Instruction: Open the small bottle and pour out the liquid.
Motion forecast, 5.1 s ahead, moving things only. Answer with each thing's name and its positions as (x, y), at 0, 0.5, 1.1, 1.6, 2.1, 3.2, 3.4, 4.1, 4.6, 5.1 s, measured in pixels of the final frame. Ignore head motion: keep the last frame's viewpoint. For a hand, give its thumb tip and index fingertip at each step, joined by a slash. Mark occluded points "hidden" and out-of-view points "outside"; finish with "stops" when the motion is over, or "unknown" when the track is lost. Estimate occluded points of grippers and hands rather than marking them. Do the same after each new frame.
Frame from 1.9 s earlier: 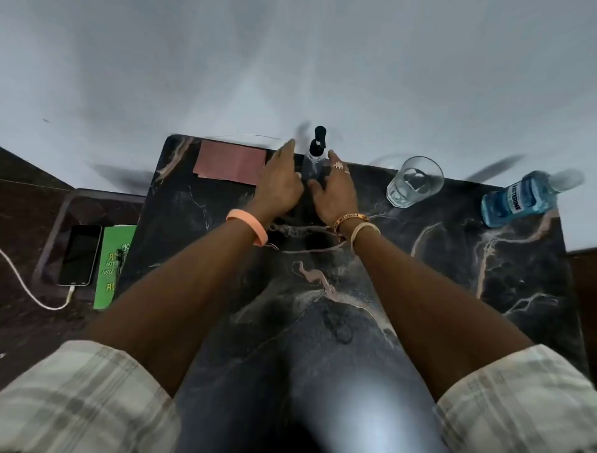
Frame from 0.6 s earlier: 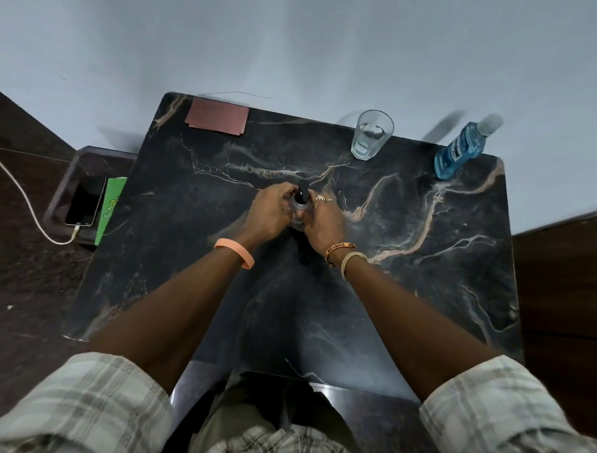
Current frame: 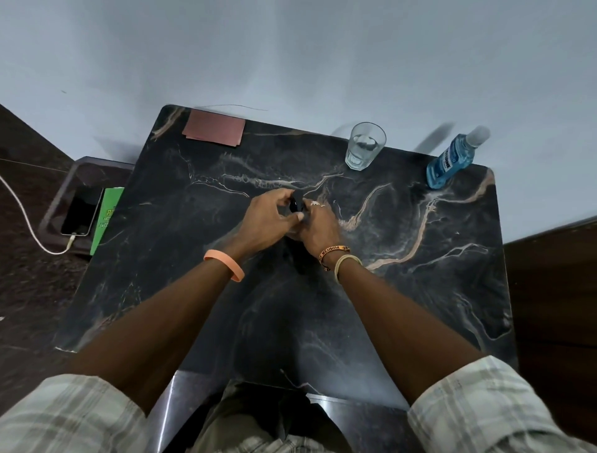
right hand: (293, 225)/(295, 210) (295, 222)/(301, 220) (293, 221)/(299, 214) (297, 220)/(303, 218) (295, 223)/(300, 219) (290, 220)/(297, 209) (291, 220)/(298, 211) (297, 224)/(302, 224) (294, 222)/(297, 214) (295, 223)/(301, 222)

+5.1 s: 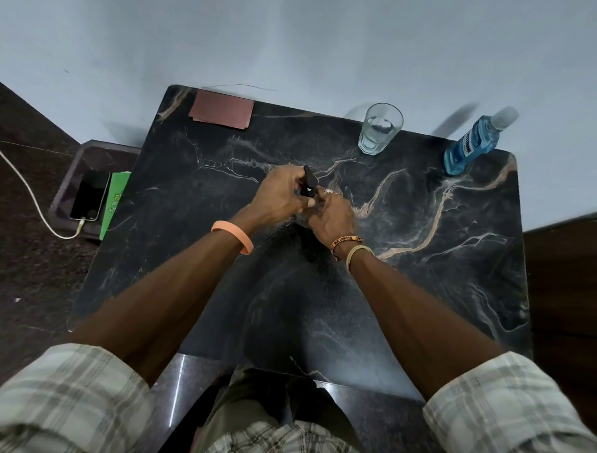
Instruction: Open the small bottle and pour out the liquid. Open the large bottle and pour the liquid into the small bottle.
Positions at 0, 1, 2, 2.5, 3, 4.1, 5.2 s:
small clear bottle: (303, 216) (305, 211) (306, 202) stops
black pump top with white tube: (309, 185) (309, 177) (243, 200) (251, 219) (247, 215) hidden (228, 211)
large blue mouthwash bottle: (472, 146) (472, 146) (472, 146) (472, 146) (472, 146) (472, 146) (506, 191)
translucent mouthwash cap: (505, 118) (505, 118) (505, 118) (505, 118) (505, 118) (505, 118) (549, 173)
left hand: (314, 205)/(314, 192) (319, 200)/(316, 176) (232, 212)/(225, 197) (233, 230)/(231, 216) (248, 230)/(242, 196) (453, 161)/(460, 133) (482, 196)/(504, 180)
right hand: (306, 209)/(312, 209) (303, 197)/(317, 169) (248, 208)/(232, 188) (252, 222)/(242, 213) (256, 210)/(249, 206) (495, 158)/(507, 148) (512, 188)/(527, 182)

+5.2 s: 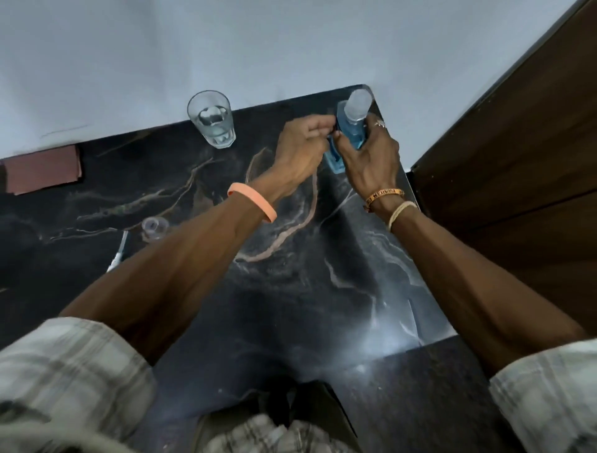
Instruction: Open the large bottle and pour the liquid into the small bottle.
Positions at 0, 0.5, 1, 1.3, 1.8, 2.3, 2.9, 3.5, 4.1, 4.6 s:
large blue mouthwash bottle: (345, 134) (343, 223) (345, 233) stops
translucent mouthwash cap: (358, 104) (352, 208) (352, 212) (355, 218) (353, 214) stops
left hand: (322, 151)/(335, 125) (320, 239)/(327, 214) (340, 220)/(342, 185) (367, 222)/(364, 199) (362, 220)/(359, 193) (358, 221)/(361, 198) stops
right hand: (339, 132)/(354, 117) (332, 231)/(351, 213) (334, 226)/(349, 209) (338, 218)/(347, 219) stops

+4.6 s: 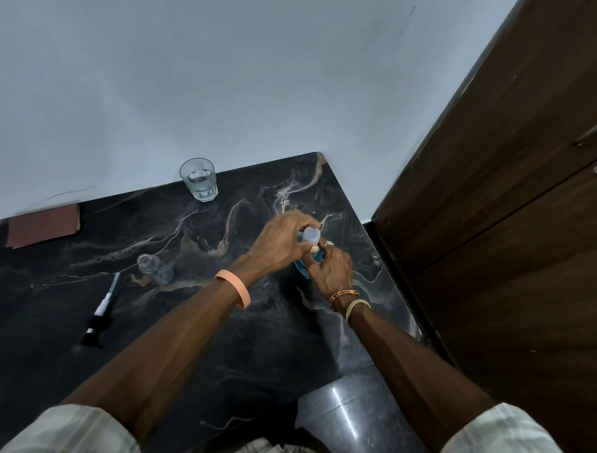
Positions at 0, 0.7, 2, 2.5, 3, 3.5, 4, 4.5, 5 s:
translucent mouthwash cap: (312, 235) (311, 237) (311, 237) (311, 237) (311, 236) (311, 236) (313, 219) (356, 271) (347, 333)
left hand: (315, 245)/(317, 224) (319, 250)/(319, 221) (315, 244)/(319, 225) (314, 248)/(320, 221) (319, 250)/(319, 216) (315, 249)/(316, 226) (320, 237)/(319, 214) (359, 285)/(367, 266) (339, 339)/(351, 329)
right hand: (303, 245)/(310, 247) (306, 248)/(309, 242) (302, 244)/(310, 248) (304, 245)/(311, 248) (304, 246)/(309, 243) (302, 247)/(310, 248) (313, 235)/(324, 212) (359, 282)/(364, 265) (347, 339)/(352, 337)

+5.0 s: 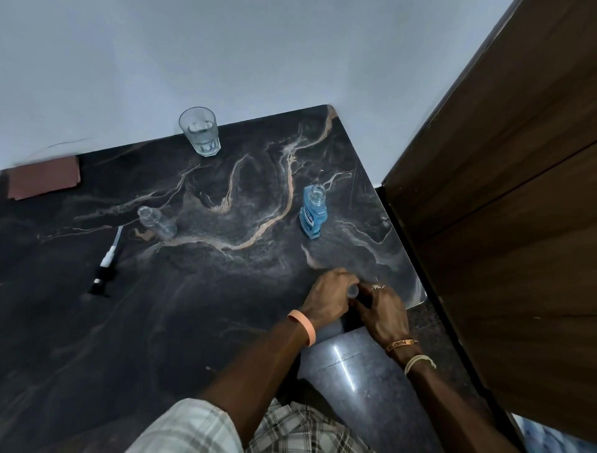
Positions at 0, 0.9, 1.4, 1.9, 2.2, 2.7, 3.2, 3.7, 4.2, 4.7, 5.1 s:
small clear bottle: (158, 222) (158, 222) (159, 225) (138, 145) (154, 133) (177, 154) (186, 171) (146, 123) (107, 78) (112, 71) (117, 75)
large blue mouthwash bottle: (313, 211) (313, 211) (313, 211) (313, 211) (313, 211) (313, 211) (313, 208) (227, 85) (168, 11) (181, 9) (185, 15)
translucent mouthwash cap: (352, 291) hidden hidden hidden (341, 296) stops
left hand: (343, 297)/(355, 288) (148, 250)/(142, 235) (161, 236)/(154, 214) (152, 156)/(137, 139) (168, 151)/(145, 126) (198, 170)/(171, 148) (206, 185)/(181, 170) (174, 139)/(129, 111) (136, 98)/(84, 68) (137, 89)/(82, 55) (138, 92)/(85, 60)
right hand: (351, 297)/(356, 296) (207, 255)/(203, 239) (152, 234)/(152, 219) (121, 155)/(143, 145) (135, 150)/(165, 110) (310, 205)/(355, 180) (297, 213)/(317, 204) (208, 98)/(222, 67) (163, 32)/outside (183, 28)/outside (192, 34)/outside

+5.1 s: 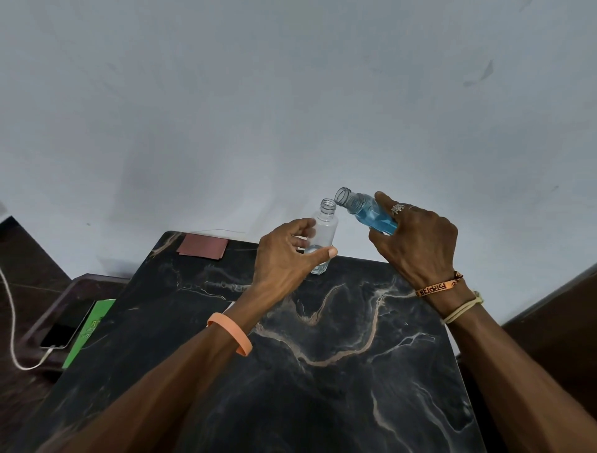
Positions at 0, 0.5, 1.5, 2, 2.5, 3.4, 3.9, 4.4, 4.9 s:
right hand: (375, 226)/(384, 194) (382, 226)/(388, 193) (383, 230)/(388, 196) (384, 228)/(389, 194) (386, 226)/(390, 192) (386, 225)/(389, 191) (388, 226)/(390, 191) stops

